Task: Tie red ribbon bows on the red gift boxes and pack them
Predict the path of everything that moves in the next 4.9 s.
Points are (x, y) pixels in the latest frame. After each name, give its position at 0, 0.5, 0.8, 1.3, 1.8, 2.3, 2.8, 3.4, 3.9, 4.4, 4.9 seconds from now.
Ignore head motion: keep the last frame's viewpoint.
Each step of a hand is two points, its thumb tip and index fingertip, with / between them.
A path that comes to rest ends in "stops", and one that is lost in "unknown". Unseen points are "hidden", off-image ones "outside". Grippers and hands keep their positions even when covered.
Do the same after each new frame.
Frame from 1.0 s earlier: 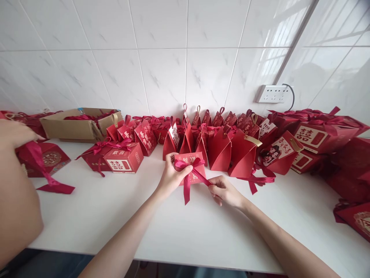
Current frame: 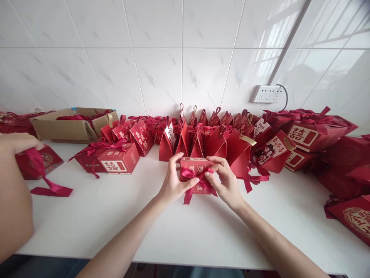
left hand: (197, 176)/(183, 156) (188, 169)/(185, 169) (188, 168)/(183, 172) (187, 167)/(182, 175) (183, 166)/(179, 176) (181, 166)/(179, 176) (180, 165)/(179, 175) (181, 164)/(178, 176) (185, 167)/(177, 176) (184, 166)/(178, 168) (192, 170)/(184, 156)
right hand: (206, 173)/(208, 177) (209, 169)/(211, 177) (211, 165)/(215, 177) (210, 167)/(210, 177) (208, 170)/(204, 177) (212, 166)/(215, 183) (211, 165)/(212, 181) (212, 165)/(215, 176) (210, 169)/(209, 176) (212, 169)/(215, 178) (213, 166)/(214, 177)

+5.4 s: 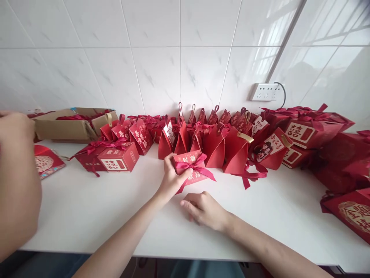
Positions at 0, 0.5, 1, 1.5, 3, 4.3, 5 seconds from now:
right hand: (180, 202)/(188, 214) (177, 195)/(179, 207) (179, 192)/(184, 209) (175, 200)/(180, 212) (202, 180)/(216, 187) (207, 167)/(211, 175) (207, 169)/(209, 176)

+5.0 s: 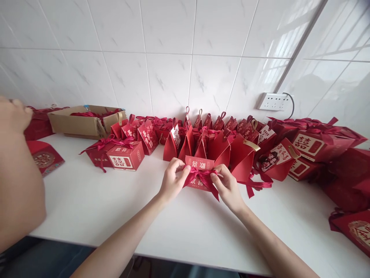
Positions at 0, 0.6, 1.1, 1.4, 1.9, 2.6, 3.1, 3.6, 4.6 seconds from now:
left hand: (189, 166)/(184, 173) (185, 166)/(182, 174) (184, 165)/(182, 173) (184, 166)/(183, 174) (188, 169)/(183, 175) (188, 167)/(184, 171) (199, 180)/(202, 180) (201, 186)/(206, 185) (199, 186)/(205, 183)
right hand: (212, 172)/(213, 179) (212, 170)/(216, 178) (212, 171)/(215, 178) (214, 171)/(218, 178) (214, 171)/(219, 176) (202, 190)/(214, 156) (201, 186)/(216, 158) (202, 186)/(222, 159) (201, 186)/(221, 159)

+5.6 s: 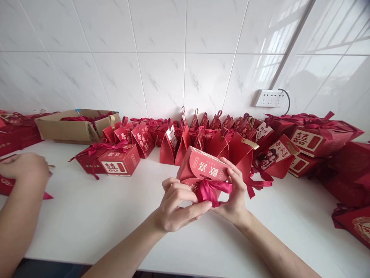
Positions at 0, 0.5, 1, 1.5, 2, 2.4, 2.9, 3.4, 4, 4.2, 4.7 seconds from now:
left hand: (200, 201)/(210, 203) (203, 210)/(209, 208) (201, 211)/(208, 208) (201, 209)/(207, 206) (201, 212)/(209, 205) (201, 208)/(206, 203) (201, 208)/(206, 203) (198, 199)/(202, 196) (197, 200)/(202, 196) (198, 202)/(206, 201) (199, 201)/(207, 201)

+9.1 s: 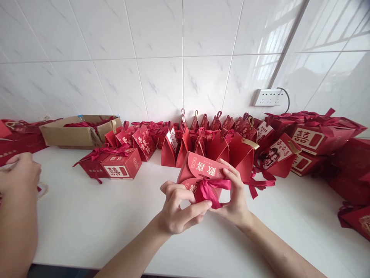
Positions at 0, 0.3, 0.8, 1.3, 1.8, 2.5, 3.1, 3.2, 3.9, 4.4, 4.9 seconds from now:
left hand: (199, 202)/(209, 202) (200, 202)/(209, 202) (200, 204)/(209, 202) (202, 208)/(210, 203) (202, 207)/(210, 203) (201, 206)/(209, 203) (203, 209)/(210, 204) (203, 211)/(210, 205) (203, 208)/(210, 203) stops

